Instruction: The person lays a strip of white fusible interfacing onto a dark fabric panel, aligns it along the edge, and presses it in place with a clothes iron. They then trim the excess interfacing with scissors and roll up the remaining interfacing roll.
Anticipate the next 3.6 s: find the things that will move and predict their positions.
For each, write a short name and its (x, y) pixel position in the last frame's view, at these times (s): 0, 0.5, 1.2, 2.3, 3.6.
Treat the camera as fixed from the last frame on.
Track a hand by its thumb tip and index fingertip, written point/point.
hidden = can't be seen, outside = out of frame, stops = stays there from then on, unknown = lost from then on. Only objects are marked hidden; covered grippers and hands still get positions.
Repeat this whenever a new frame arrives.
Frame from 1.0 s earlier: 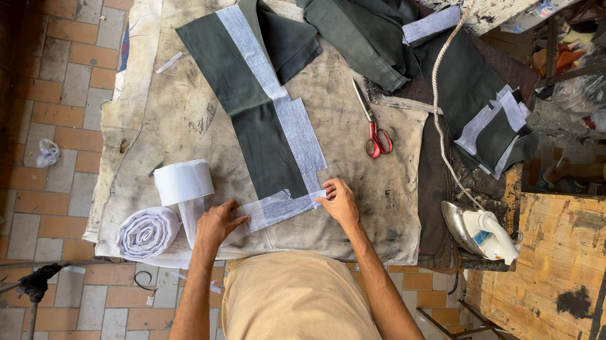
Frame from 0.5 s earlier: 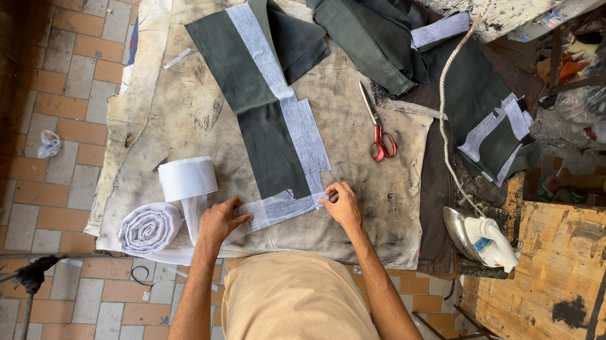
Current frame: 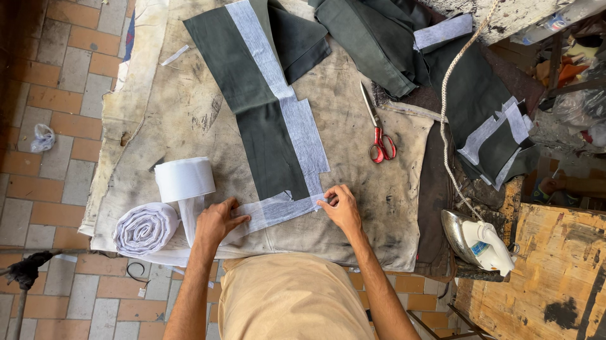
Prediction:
white interfacing strip: (276, 210) (279, 212) (274, 215) (298, 204) (294, 204)
left hand: (257, 213)/(242, 202) (256, 214)/(239, 206) (253, 216)/(237, 210) (278, 204)/(257, 188) (270, 208)/(251, 194)
right hand: (315, 200)/(325, 194) (433, 200)/(447, 191) (309, 210)/(317, 193) (347, 192)/(350, 191) (308, 208)/(309, 203)

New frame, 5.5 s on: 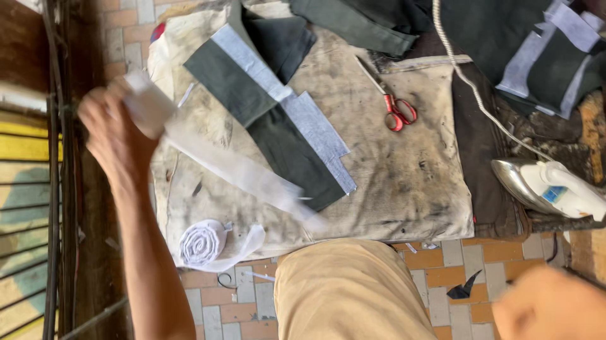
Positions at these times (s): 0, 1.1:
smooth white interfacing roll: (147, 104) (218, 152)
white interfacing strip: (241, 172) (165, 135)
left hand: (150, 108)/(109, 67) (211, 229)/(194, 202)
right hand: outside (241, 256)/(240, 248)

